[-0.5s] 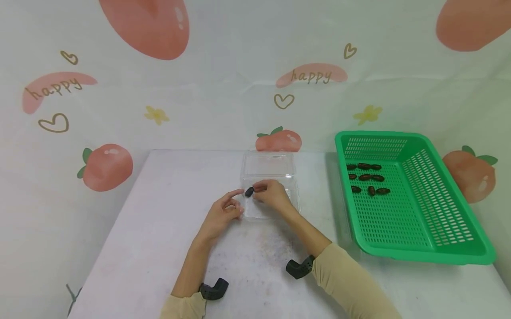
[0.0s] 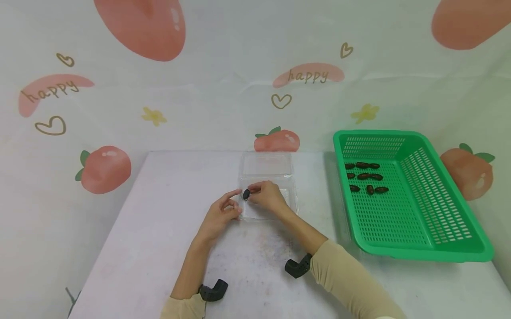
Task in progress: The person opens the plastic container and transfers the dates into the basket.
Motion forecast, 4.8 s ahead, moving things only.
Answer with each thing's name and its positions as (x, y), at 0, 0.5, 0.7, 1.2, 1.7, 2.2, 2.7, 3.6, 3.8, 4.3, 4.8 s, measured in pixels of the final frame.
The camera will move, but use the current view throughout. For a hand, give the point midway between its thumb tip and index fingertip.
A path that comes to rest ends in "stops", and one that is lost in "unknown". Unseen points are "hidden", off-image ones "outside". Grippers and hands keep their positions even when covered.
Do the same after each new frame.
dark brown date: (247, 194) (245, 198) (245, 198) (247, 196) (257, 189) (290, 182) (328, 176) (361, 185) (361, 187) (359, 193) (358, 198)
right hand: (247, 194) (243, 199) (243, 200) (244, 199) (254, 192) (284, 185) (323, 178) (363, 185) (364, 186) (362, 194) (361, 199)

